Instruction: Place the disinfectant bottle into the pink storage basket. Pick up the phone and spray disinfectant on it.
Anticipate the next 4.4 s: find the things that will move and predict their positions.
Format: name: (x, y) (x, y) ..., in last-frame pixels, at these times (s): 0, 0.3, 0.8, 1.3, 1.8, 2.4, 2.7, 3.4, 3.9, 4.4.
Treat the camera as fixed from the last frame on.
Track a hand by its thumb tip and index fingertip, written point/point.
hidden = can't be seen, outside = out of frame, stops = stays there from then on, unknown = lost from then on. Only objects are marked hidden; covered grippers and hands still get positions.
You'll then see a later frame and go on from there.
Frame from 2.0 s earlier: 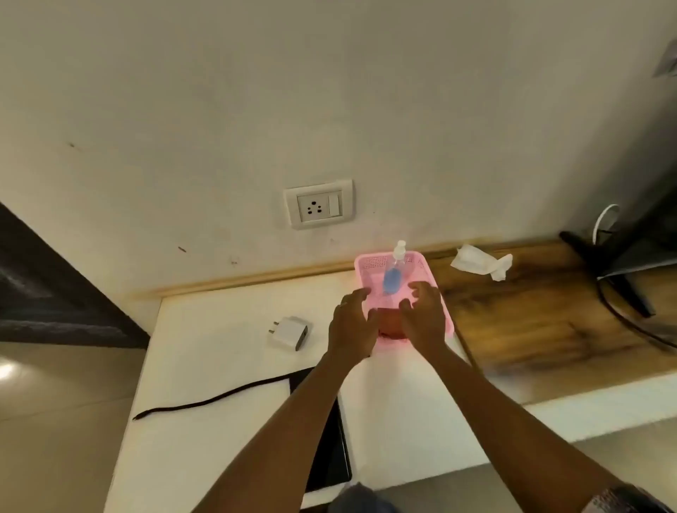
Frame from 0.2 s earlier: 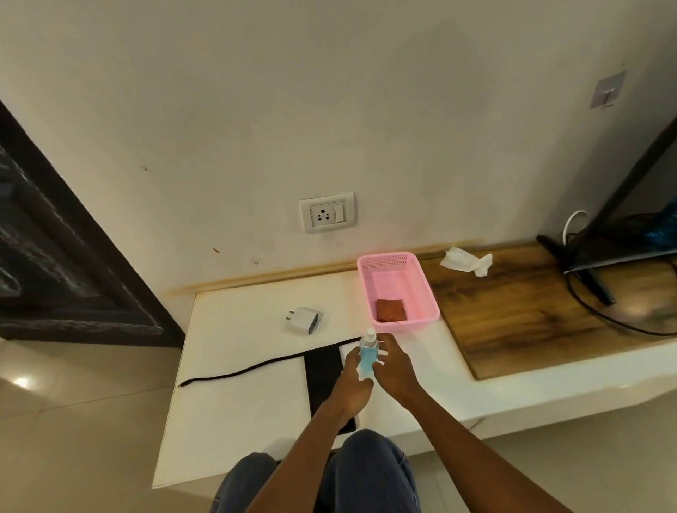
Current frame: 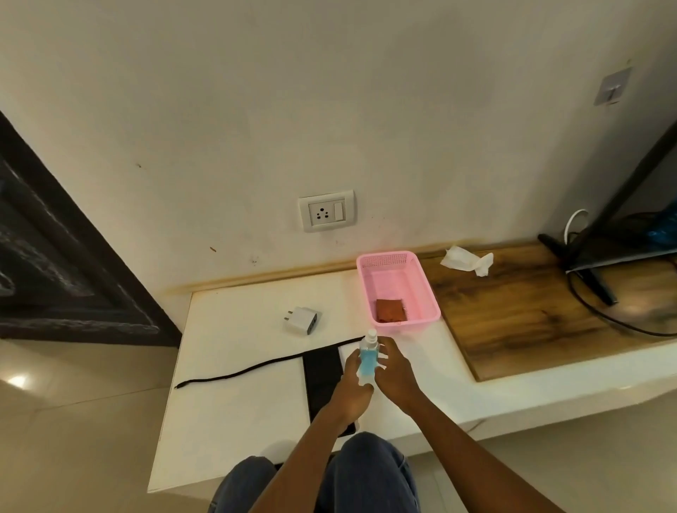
small orange cloth: (390, 310) (390, 310) (390, 310) (382, 310) (398, 317) (389, 407) (383, 409) (360, 415) stops
black smartphone: (325, 387) (325, 387) (325, 387) (325, 387) (325, 387) (325, 387) (325, 387) (321, 384) (311, 379) (302, 381)
left hand: (376, 372)/(364, 350) (364, 376)/(352, 349) (344, 362)/(343, 345) (339, 359)/(340, 345) (326, 372)/(332, 361) (314, 417)/(315, 395) (312, 411)/(296, 393) (302, 374)/(313, 381) (286, 375)/(310, 378) (274, 378)/(298, 377)
right hand: (357, 349)/(367, 341) (390, 347)/(389, 332) (398, 301)/(402, 300) (385, 298)/(400, 304) (405, 304)/(410, 306) (399, 391)/(408, 382) (370, 387)/(370, 394) (320, 407)/(332, 387) (364, 361)/(368, 356) (353, 356)/(369, 335)

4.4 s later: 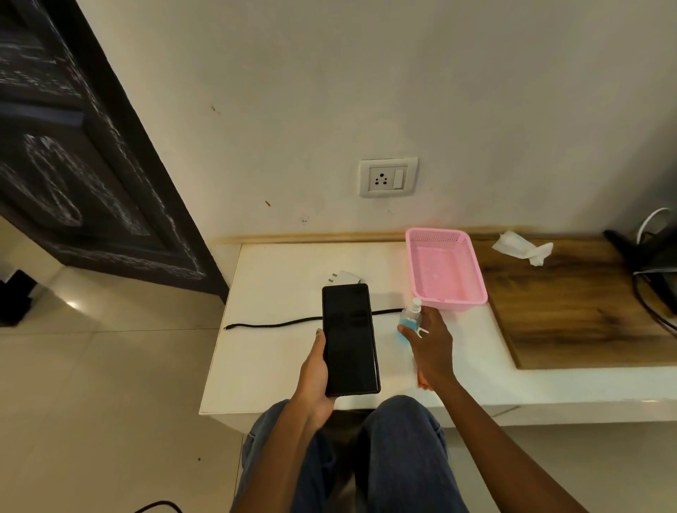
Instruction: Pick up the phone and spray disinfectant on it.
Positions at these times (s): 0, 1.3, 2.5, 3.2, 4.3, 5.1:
small blue spray bottle: (409, 320) (424, 424) (429, 453) (434, 466) (385, 342) (387, 346)
black smartphone: (351, 338) (348, 370) (340, 368) (330, 361) (333, 352) (338, 354)
left hand: (324, 332)/(346, 335) (312, 359)/(346, 356) (306, 359)/(337, 358) (297, 354)/(327, 351) (303, 344)/(328, 344) (308, 345)/(335, 345)
right hand: (400, 324)/(417, 306) (379, 356)/(401, 298) (390, 393)/(400, 334) (418, 380)/(449, 323) (376, 335)/(393, 315) (423, 368)/(436, 345)

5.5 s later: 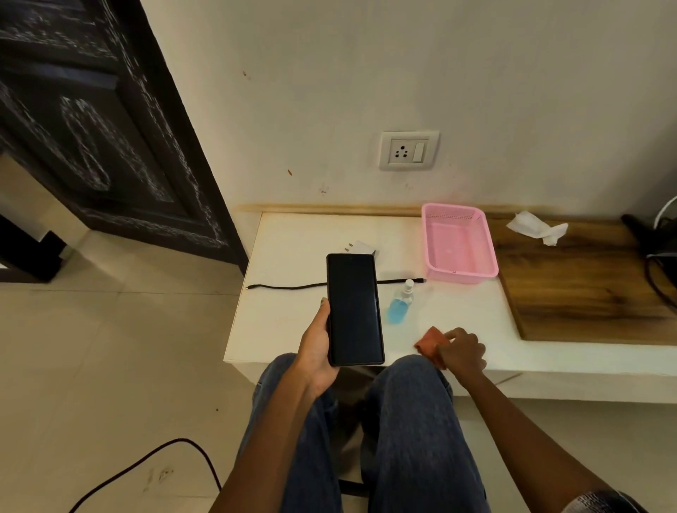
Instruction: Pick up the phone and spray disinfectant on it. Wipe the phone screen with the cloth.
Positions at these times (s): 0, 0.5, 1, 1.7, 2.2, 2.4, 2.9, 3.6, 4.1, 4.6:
small orange cloth: (432, 346) (448, 329) (472, 309) (417, 236) (391, 263) (401, 252) hidden hidden hidden hidden
black smartphone: (354, 310) (355, 303) (368, 290) (377, 280) (377, 287) (381, 297) (384, 291) (391, 307) (405, 306) (390, 308)
left hand: (328, 300)/(352, 302) (329, 294)/(356, 293) (331, 277)/(386, 271) (329, 267)/(394, 263) (333, 275)/(394, 272) (340, 282)/(398, 284) (352, 275)/(405, 278) (362, 289)/(412, 290) (379, 289)/(427, 292) (365, 289)/(410, 289)
right hand: (434, 343)/(447, 337) (451, 317)/(459, 320) (463, 265)/(475, 266) (403, 229)/(412, 193) (388, 256)/(394, 218) (395, 252)/(404, 213) (397, 239)/(393, 205) (400, 263)/(401, 232) (412, 250)/(405, 217) (391, 269)/(383, 233)

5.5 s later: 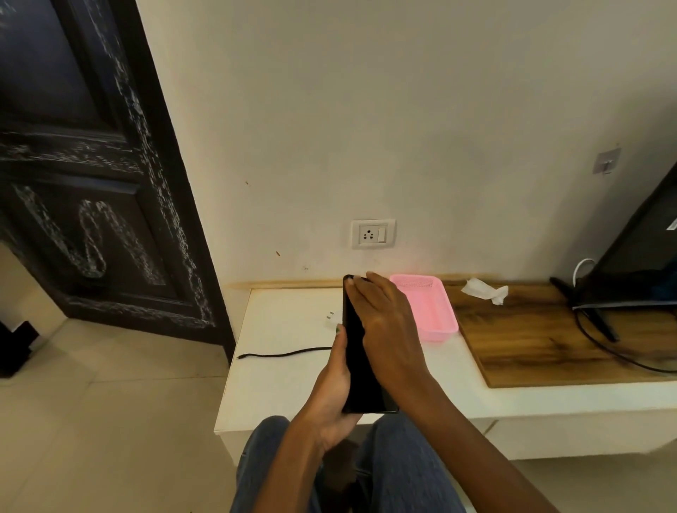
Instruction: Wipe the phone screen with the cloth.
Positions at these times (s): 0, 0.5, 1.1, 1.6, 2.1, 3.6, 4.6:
small orange cloth: hidden hidden (350, 328) (345, 328) (352, 309) (365, 298) (349, 316)
black smartphone: (361, 345) (353, 341) (346, 338) (344, 338) (352, 341) (353, 346) (339, 351)
left hand: (345, 329)/(378, 332) (335, 329)/(371, 327) (316, 327)/(361, 332) (314, 327)/(355, 329) (321, 323)/(357, 320) (327, 333)/(365, 334) (309, 340)/(342, 340)
right hand: (360, 312)/(354, 284) (361, 352)/(364, 310) (375, 373)/(360, 346) (334, 375)/(325, 348) (361, 353)/(354, 310) (382, 322)/(369, 299) (363, 362)/(355, 321)

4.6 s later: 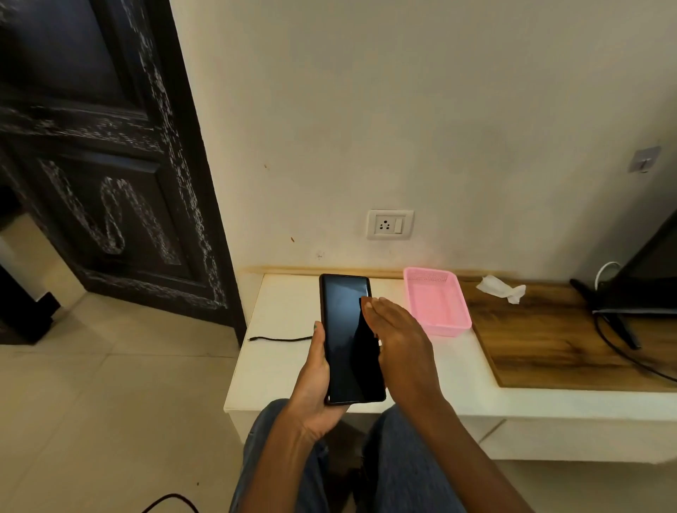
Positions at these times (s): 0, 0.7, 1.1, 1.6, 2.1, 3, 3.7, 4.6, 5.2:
small orange cloth: (364, 306) (354, 297) (358, 314) (358, 327) (359, 353) (359, 347) (359, 376) (362, 369) (352, 369)
black smartphone: (352, 340) (346, 332) (347, 333) (343, 332) (337, 332) (339, 335) (335, 333) (338, 333) (340, 332)
left hand: (323, 326)/(356, 329) (311, 319)/(349, 318) (313, 321)/(350, 323) (308, 322)/(347, 323) (302, 323)/(347, 325) (306, 324)/(350, 328) (305, 325)/(349, 325) (306, 323)/(351, 320) (314, 323)/(356, 325)
right hand: (375, 352)/(370, 311) (368, 326)/(360, 296) (369, 348)/(365, 314) (366, 369)/(364, 329) (371, 382)/(368, 355) (377, 376)/(367, 348) (371, 394)/(369, 378) (370, 388)/(355, 376) (359, 387)/(347, 369)

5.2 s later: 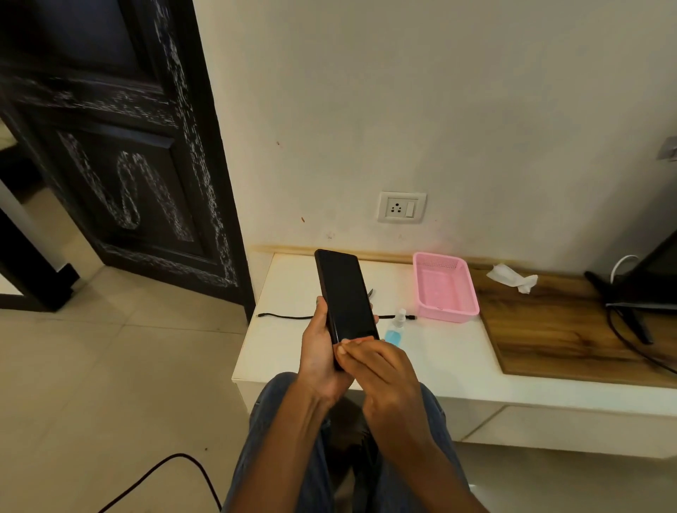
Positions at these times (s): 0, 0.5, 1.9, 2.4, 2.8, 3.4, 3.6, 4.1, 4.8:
small orange cloth: (357, 341) (349, 338) hidden hidden (357, 319) (358, 312) (355, 282) (367, 301) (357, 367)
black smartphone: (347, 307) (349, 312) (353, 316) (369, 330) (358, 326) (350, 317) (357, 323) (356, 329) (340, 326)
left hand: (321, 297)/(362, 301) (326, 302)/(364, 309) (327, 310)/(367, 316) (351, 317)/(386, 320) (339, 316)/(379, 325) (327, 307)/(369, 313) (332, 308)/(371, 310) (335, 318)/(372, 322) (313, 314)/(353, 316)
right hand: (363, 357)/(352, 342) (338, 352)/(346, 337) unknown

